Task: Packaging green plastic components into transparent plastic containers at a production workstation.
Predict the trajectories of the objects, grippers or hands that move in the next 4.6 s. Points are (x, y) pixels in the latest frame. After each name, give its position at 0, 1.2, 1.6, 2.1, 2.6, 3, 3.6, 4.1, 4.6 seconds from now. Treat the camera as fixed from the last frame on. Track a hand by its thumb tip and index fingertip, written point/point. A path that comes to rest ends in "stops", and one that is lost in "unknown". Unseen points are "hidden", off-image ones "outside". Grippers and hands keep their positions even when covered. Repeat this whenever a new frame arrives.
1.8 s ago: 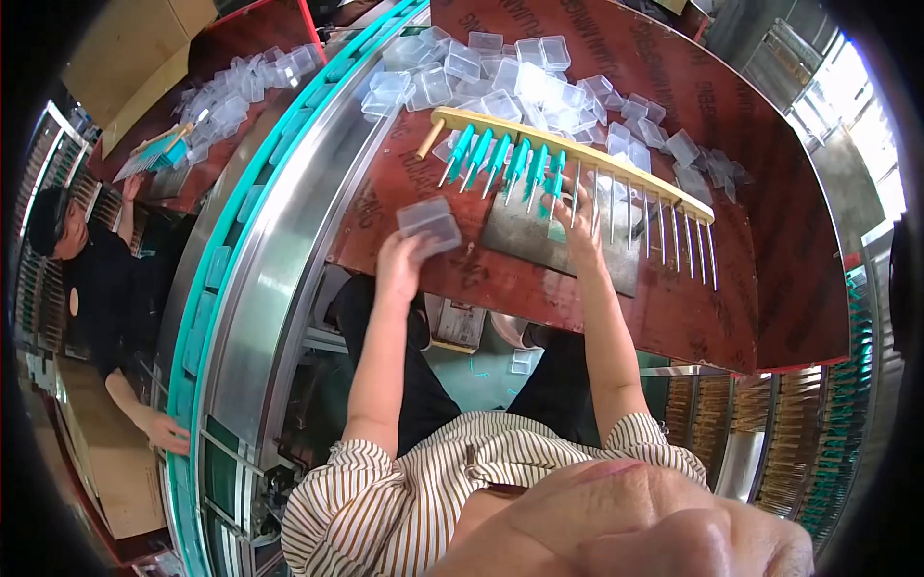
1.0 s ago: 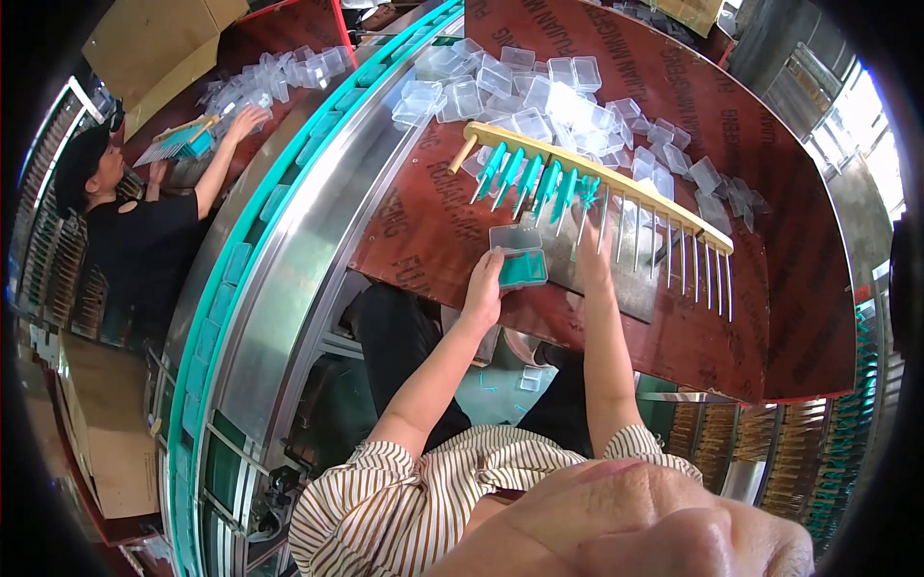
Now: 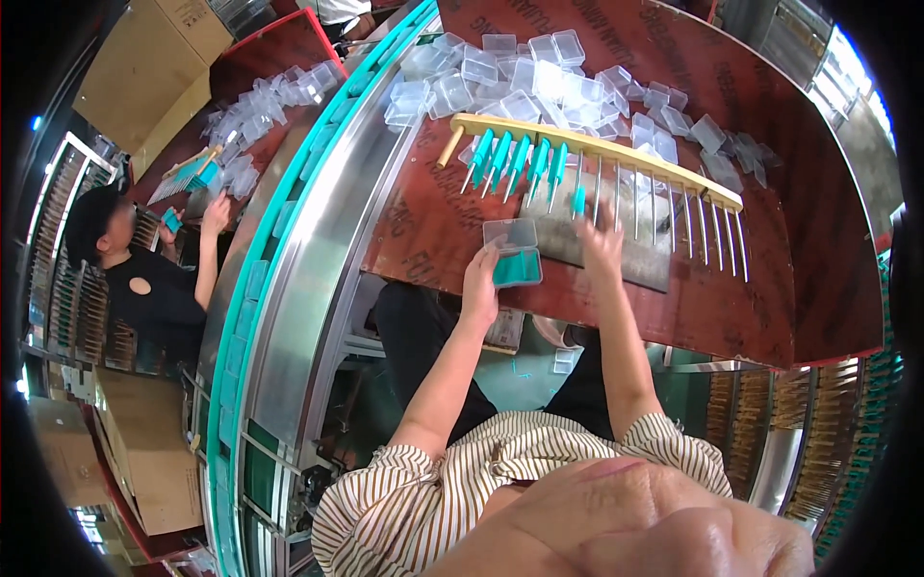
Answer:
clear hinged plastic box: (513, 252) (530, 275) (530, 276) (319, 316) (217, 437) (219, 447) (212, 441) (218, 455) hidden
left hand: (493, 249)/(506, 241) (494, 265)/(518, 256) (533, 281)/(526, 263) (337, 341)/(307, 308) (226, 454)/(205, 432) (229, 463)/(208, 440) (221, 459)/(203, 439) (227, 470)/(206, 450) (251, 278)/(250, 258)
right hand: (574, 221)/(578, 202) (541, 285)/(535, 260) (547, 280)/(535, 261) (450, 303)/(425, 267) (484, 285)/(469, 277) (487, 285)/(474, 281) (486, 283)/(474, 281) (484, 304)/(472, 301) (526, 243)/(526, 238)

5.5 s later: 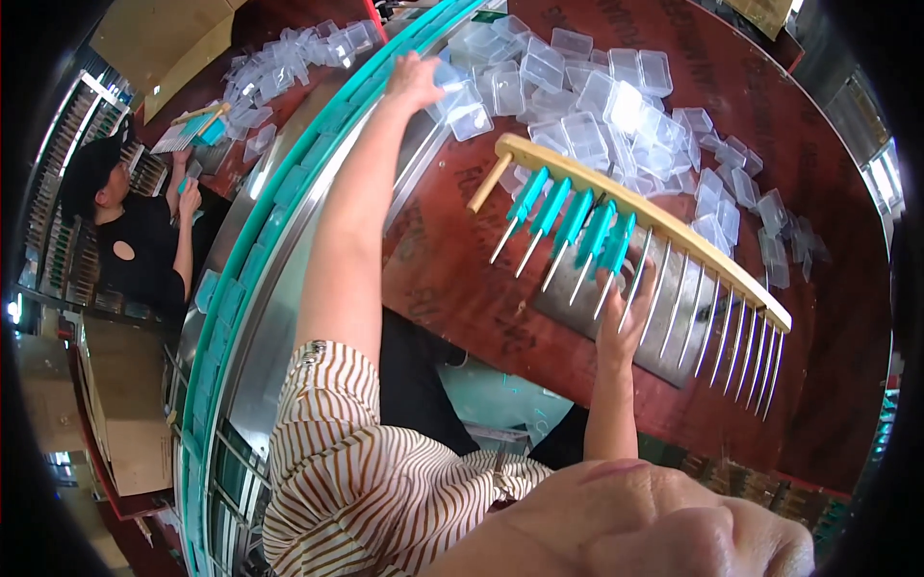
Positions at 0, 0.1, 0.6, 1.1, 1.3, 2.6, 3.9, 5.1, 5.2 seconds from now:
clear hinged plastic box: (449, 84) (445, 77) (480, 253) (555, 322) (557, 328) (535, 333) (503, 359) (218, 298) (233, 281)
bunch of green plastic picks: (614, 254) (616, 251) (616, 244) (572, 344) (570, 352) hidden hidden hidden hidden
bunch of green plastic picks: (624, 228) (624, 228) (624, 228) (624, 228) (624, 228) (528, 375) hidden hidden hidden
left hand: (437, 86)/(441, 61) (429, 78)/(425, 54) (462, 252)/(486, 247) (517, 307)/(543, 314) (525, 307)/(548, 320) (525, 321)/(535, 314) (508, 372)/(498, 344) (228, 321)/(210, 298) (240, 298)/(221, 274)
right hand: (607, 278)/(630, 244) (614, 280)/(635, 247) (603, 273)/(623, 237) (568, 367)/(581, 323) (569, 379)/(580, 327) (537, 367)/(533, 346) (512, 367)/(508, 344) (487, 336)/(472, 329) (495, 335)/(481, 329)

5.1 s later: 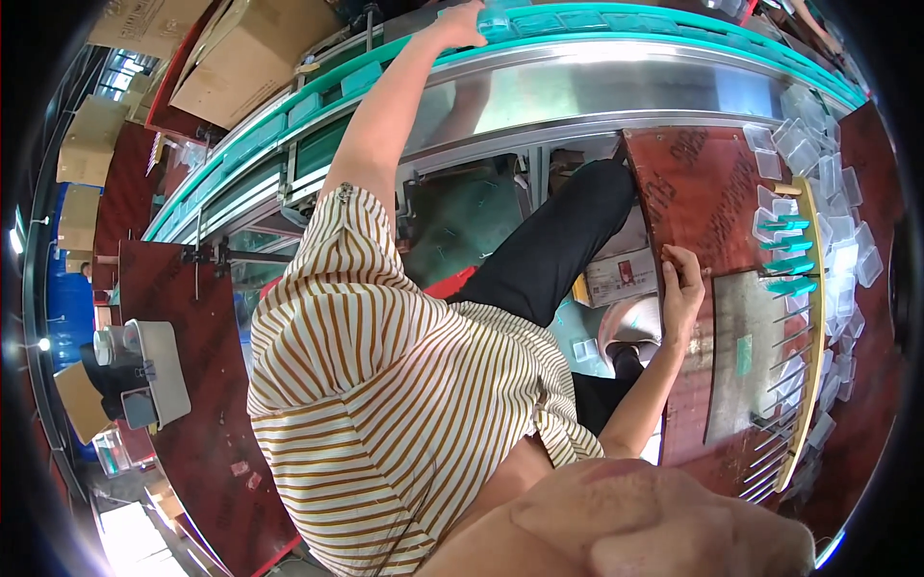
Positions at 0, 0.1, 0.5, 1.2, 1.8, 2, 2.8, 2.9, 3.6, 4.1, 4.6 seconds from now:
clear hinged plastic box: (495, 20) (517, 24) (462, 20) (526, 14) hidden hidden hidden hidden hidden hidden hidden
clear hinged plastic box: (764, 151) (764, 151) (764, 151) (764, 151) (764, 151) (774, 162) (738, 184) (729, 187) (729, 288) (720, 262) (709, 256)
bunch of green plastic picks: (781, 287) (781, 287) (781, 287) (781, 287) (781, 287) (781, 287) (778, 301) (777, 300) (713, 299) (701, 274) (691, 273)
bunch of green plastic picks: (801, 284) (801, 284) (801, 284) (801, 284) (801, 284) (801, 284) (801, 284) (801, 284) (801, 284) (802, 298) (747, 303)
left hand: (486, 41)/(485, 13) (511, 40)/(510, 11) (477, 29)/(463, 3) (553, 43)/(537, 12) (635, 46)/(642, 41) (759, 164)/(760, 162) (726, 159)/(725, 155) (719, 172)/(716, 166) (724, 263)/(723, 281) (708, 237)/(709, 256) (703, 238)/(708, 250)
right hand: (670, 265)/(670, 249) (673, 271)/(672, 257) (674, 271)/(673, 258) (673, 275)/(672, 263) (692, 278)/(695, 271) (747, 300)/(753, 300) (770, 308)/(786, 313) (766, 302)/(787, 307) (711, 308)/(736, 295) (786, 308)/(800, 311) (729, 310)/(750, 308)

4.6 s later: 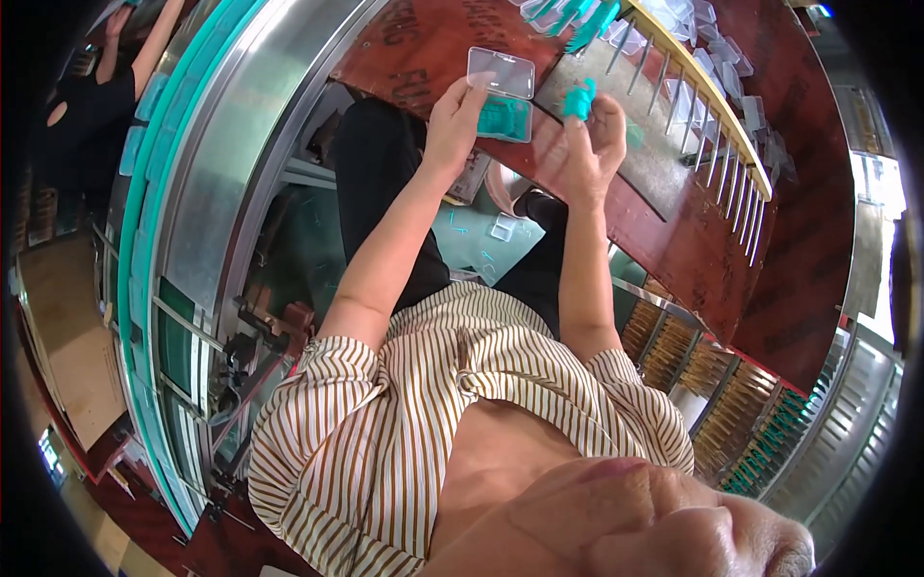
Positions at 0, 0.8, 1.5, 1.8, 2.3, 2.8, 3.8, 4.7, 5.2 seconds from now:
clear hinged plastic box: (500, 95) (516, 121) (535, 143) (526, 147) (194, 151) (96, 299) hidden hidden hidden
clear hinged plastic box: hidden hidden hidden hidden hidden hidden hidden (447, 4) outside
bunch of green plastic picks: (502, 117) (509, 137) hidden hidden hidden hidden hidden hidden hidden
left hand: (479, 81)/(496, 82) (471, 83)/(509, 96) (536, 156)/(522, 124) (534, 154)/(518, 119) (230, 147)/(187, 130) (109, 293)/(87, 290) (136, 260)/(122, 248) (433, 37)/outside (442, 9)/outside
right hand: (568, 116)/(587, 93) (536, 112)/(535, 84) (540, 152)/(536, 121) (539, 150)/(535, 123) (424, 135)/(401, 92) (465, 143)/(445, 125) (541, 125)/(535, 106) (576, 8)/outside (618, 91)/(635, 70)

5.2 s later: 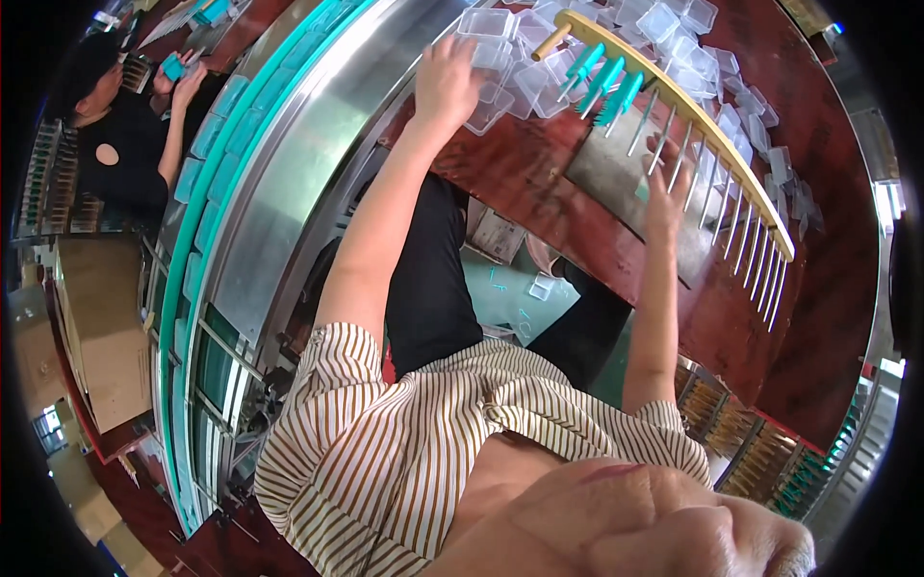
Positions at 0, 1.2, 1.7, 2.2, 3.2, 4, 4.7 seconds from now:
clear hinged plastic box: (484, 49) (546, 173) (531, 164) (517, 178) (545, 217) (174, 251) (195, 226)
clear hinged plastic box: (487, 105) (463, 107) stops
bunch of green plastic picks: (614, 108) (552, 194) (532, 183) (515, 208) hidden hidden hidden
bunch of green plastic picks: (630, 87) (630, 87) (633, 93) (536, 208) hidden hidden hidden
left hand: (485, 79)/(484, 47) (511, 158)/(537, 165) (505, 152)/(523, 163) (506, 177)/(510, 168) (510, 209)/(539, 207) (198, 261)/(163, 241) (200, 249)/(183, 217)
right hand: (648, 161)/(665, 138) (569, 199)/(572, 164) (617, 114)/(631, 96) (548, 201)/(551, 170) (547, 236)/(549, 201) (442, 218)/(420, 185) (485, 239)/(470, 228)

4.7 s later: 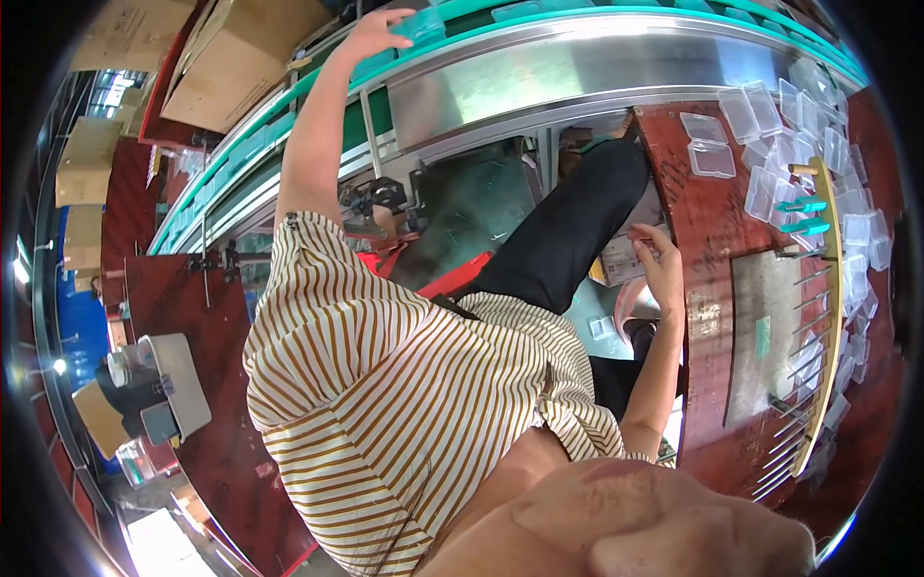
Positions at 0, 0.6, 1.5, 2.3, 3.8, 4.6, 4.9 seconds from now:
clear hinged plastic box: (707, 146) (707, 146) (708, 191) (730, 216) (687, 244) (619, 208) (378, 26)
bunch of green plastic picks: (794, 228) (794, 228) (789, 224) (726, 226) hidden hidden hidden
left hand: (406, 45)/(411, 13) outside (702, 178)/(702, 180) (724, 188)/(732, 207) (681, 196)/(698, 230) (611, 224)/(628, 188) (387, 40)/(360, 7)
right hand: (638, 245)/(635, 227) (670, 265)/(670, 251) (780, 230)/(796, 231) (773, 234)/(791, 234) (682, 267)/(704, 243) (636, 225)/(645, 191) (649, 218)/(658, 187)

